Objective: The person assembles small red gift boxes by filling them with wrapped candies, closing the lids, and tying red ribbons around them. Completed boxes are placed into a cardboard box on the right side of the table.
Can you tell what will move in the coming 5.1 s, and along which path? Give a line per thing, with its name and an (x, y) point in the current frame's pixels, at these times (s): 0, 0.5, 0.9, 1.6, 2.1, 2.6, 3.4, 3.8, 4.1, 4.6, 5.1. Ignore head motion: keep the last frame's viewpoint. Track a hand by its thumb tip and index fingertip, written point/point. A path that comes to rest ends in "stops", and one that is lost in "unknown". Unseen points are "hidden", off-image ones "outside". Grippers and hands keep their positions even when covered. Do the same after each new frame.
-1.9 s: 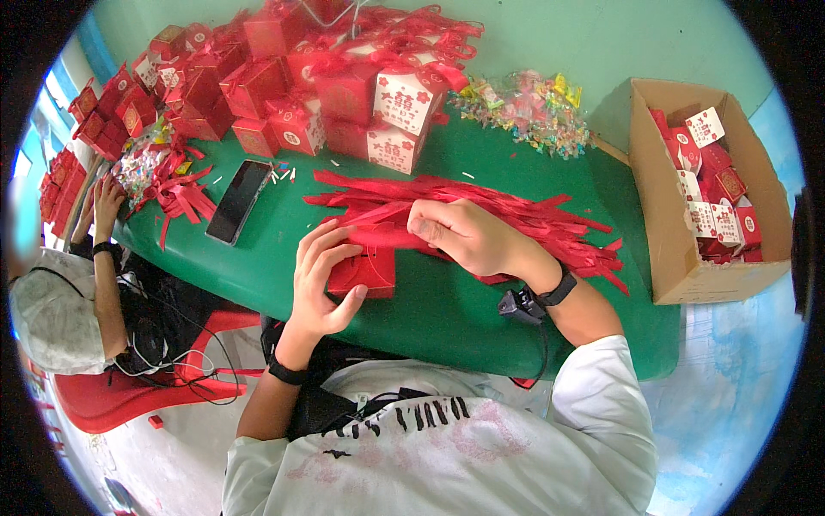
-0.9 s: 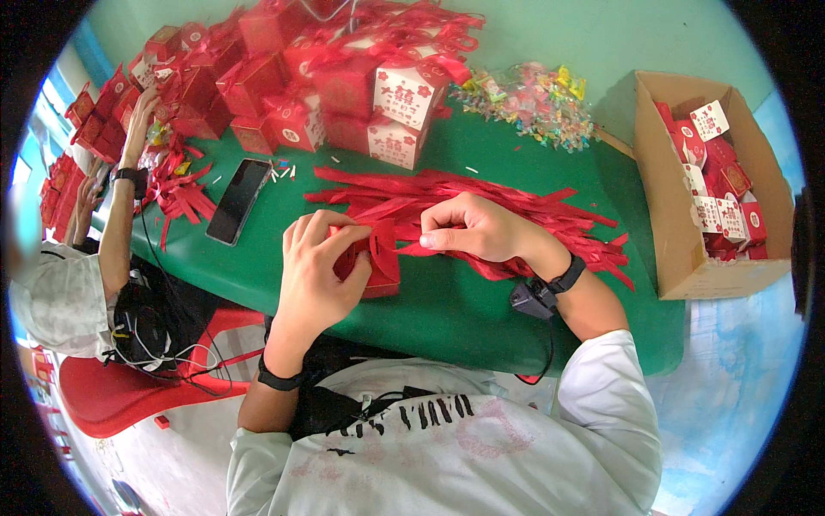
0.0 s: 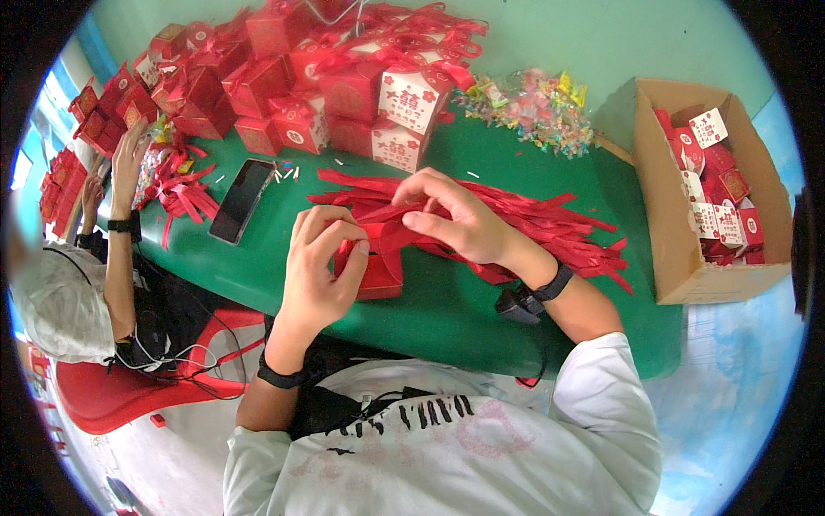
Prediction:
red gift box: (373, 268) (370, 269) (369, 266) (370, 267) (368, 264) (367, 261) (371, 262) (371, 261) (370, 261) (362, 259) (359, 258)
red ribbon: (387, 235) (356, 234) (355, 239) (348, 238) (353, 239) (336, 244) (366, 242) (369, 250) (368, 250) (357, 263) (364, 247)
left hand: (360, 245)/(358, 237) (351, 259)/(337, 224) (330, 262)/(324, 219) (330, 243)/(337, 224) (318, 261)/(322, 227) (265, 259)/(258, 231) (363, 254)/(348, 221) (348, 248)/(335, 249) (346, 251)/(331, 265) (325, 283)/(315, 287) (350, 258)/(355, 246)
right hand: (403, 220)/(396, 209) (367, 241)/(373, 236) (366, 250)/(373, 241) (358, 251)/(366, 241) (365, 216)/(364, 236) (433, 147)/(412, 166) (386, 256)/(399, 231) (388, 254)/(404, 239) (389, 260)/(404, 256) (379, 257)/(396, 254) (392, 268)/(399, 258)

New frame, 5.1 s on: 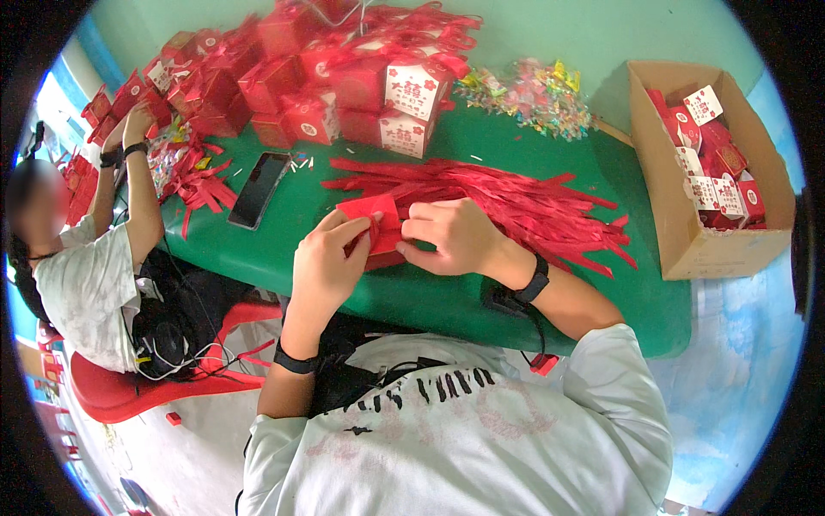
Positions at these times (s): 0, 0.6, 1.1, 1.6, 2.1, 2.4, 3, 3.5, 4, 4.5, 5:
left hand: (364, 234)/(368, 223) (361, 251)/(370, 235) (368, 236)/(372, 228) (363, 235)/(363, 232) (362, 234)/(367, 225) (365, 236)/(367, 231) (360, 232)/(358, 224) (335, 235)/(332, 226) (339, 230)/(339, 228) (337, 241)/(336, 239) (332, 246)/(331, 239)
right hand: (403, 242)/(409, 232) (390, 223)/(399, 208) (384, 247)/(391, 229) (389, 241)/(385, 228) (383, 244)/(390, 226) (383, 241)/(388, 227) (393, 234)/(394, 223) (417, 214)/(424, 208) (422, 211)/(418, 217) (415, 224)/(427, 219) (420, 223)/(436, 216)

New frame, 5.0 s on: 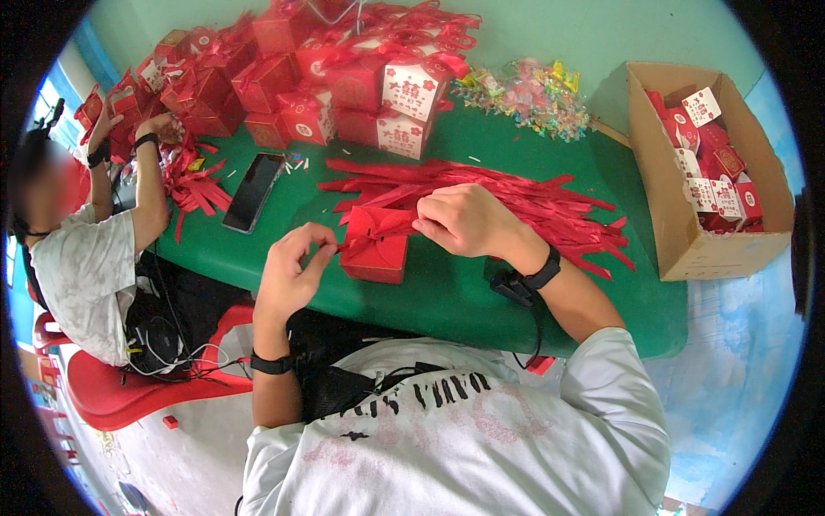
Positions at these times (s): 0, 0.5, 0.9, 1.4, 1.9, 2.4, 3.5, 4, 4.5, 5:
red gift box: (375, 245) (377, 244) (375, 242) (377, 243) (377, 242) (375, 245) outside outside outside outside
red ribbon: (375, 235) (376, 235) (371, 235) (373, 236) (373, 233) (368, 238) outside outside outside outside
left hand: (328, 250)/(327, 243) (316, 239)/(315, 231) (324, 237)/(323, 235) (328, 247)/(325, 238) (314, 244)/(321, 236) (496, 515)/(482, 497) (311, 254)/(316, 251) (315, 261)/(320, 254) (315, 257)/(322, 252) (316, 267)/(321, 258)
right hand: (417, 226)/(434, 219) (414, 231)/(418, 197) (393, 274)/(393, 202) (396, 278)/(393, 201) (395, 279)/(392, 201) (397, 281)/(390, 204) outside outside (431, 5)/outside outside

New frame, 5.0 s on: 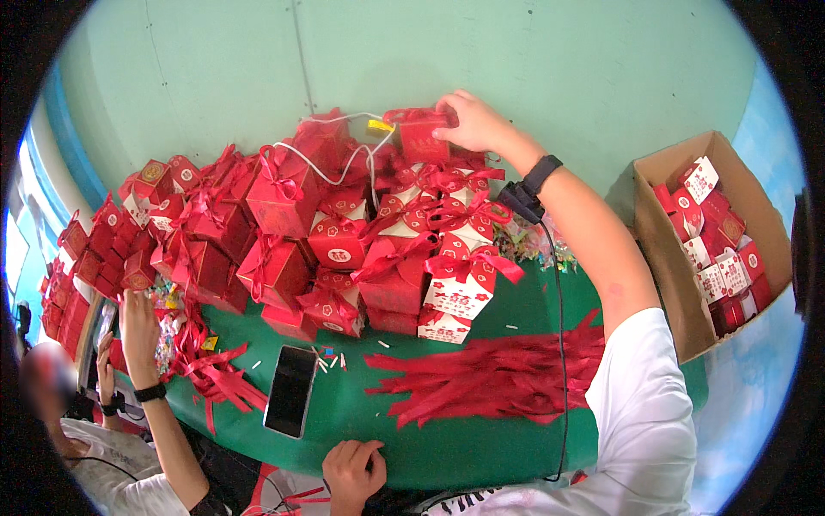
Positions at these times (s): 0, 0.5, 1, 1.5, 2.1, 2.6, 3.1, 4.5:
red and white gift box: hidden hidden hidden (740, 250) (715, 192) (504, 434) (499, 432) (478, 429)
left hand: (373, 453)/(377, 446) (368, 448)/(372, 444) (358, 445)/(363, 439) (353, 443)/(357, 439) (359, 440)/(364, 433) (491, 464)/(496, 444) (476, 447)/(473, 410) (480, 460)/(460, 398)
right hand: (434, 134)/(439, 110) (499, 119)/(507, 110) (706, 217)/(712, 209) (726, 266)/(728, 260) (722, 204)/(729, 161) (514, 454)/(503, 418) (506, 454)/(514, 407) (551, 256)/(570, 231)

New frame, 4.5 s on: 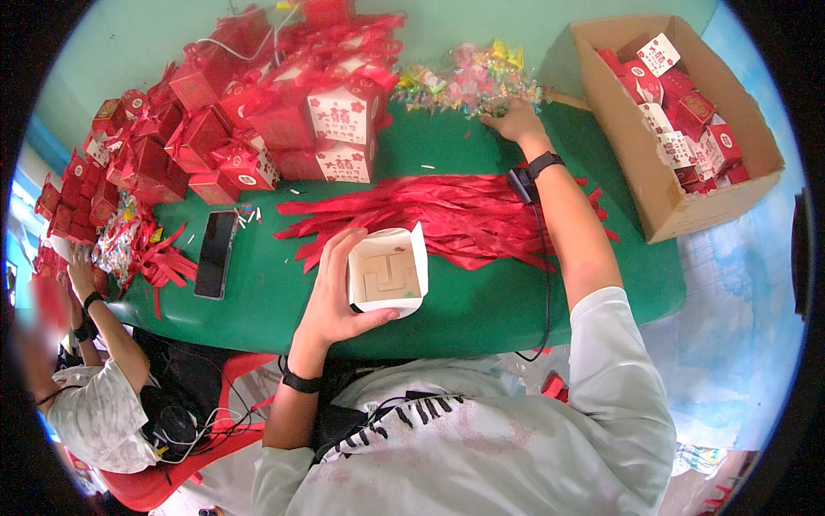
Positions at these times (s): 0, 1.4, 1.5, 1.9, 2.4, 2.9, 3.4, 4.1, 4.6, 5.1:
small bunch of wrapped candies, blue and pink: hidden hidden hidden hidden hidden hidden (495, 124) (363, 227) (378, 271) (378, 271)
right hand: (484, 115)/(507, 92) (416, 181)/(410, 165) (438, 131)/(437, 115) (489, 128)/(494, 103) (497, 123)/(499, 110) (497, 122)/(515, 102) (488, 127)/(492, 123) (375, 220)/(354, 199) (484, 124)/(494, 105) (471, 137)/(475, 116)

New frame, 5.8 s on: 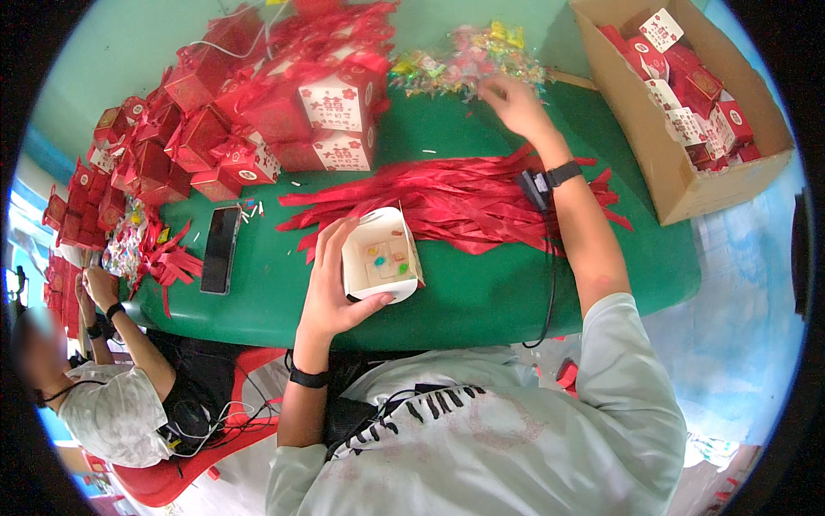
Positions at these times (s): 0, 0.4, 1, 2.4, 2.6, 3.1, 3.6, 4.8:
small bunch of mixed wrapped candies: (487, 89) (394, 190) (380, 271) hidden hidden hidden hidden hidden
small bunch of pink wrapped candies: hidden hidden hidden (517, 99) (517, 99) (519, 99) (382, 226) (383, 254)
left hand: (392, 297)/(353, 218) (392, 296)/(353, 219) (392, 296)/(352, 219) (390, 297)/(351, 220) (391, 297)/(351, 219) (390, 296)/(351, 219) (392, 293)/(353, 219) (345, 263)/(316, 214)
right hand: (478, 92)/(480, 86) (397, 201)/(382, 180) (399, 197)/(385, 168) (511, 109)/(509, 88) (513, 108)/(509, 87) (512, 99)/(511, 91) (396, 227)/(366, 209) (401, 199)/(385, 176)

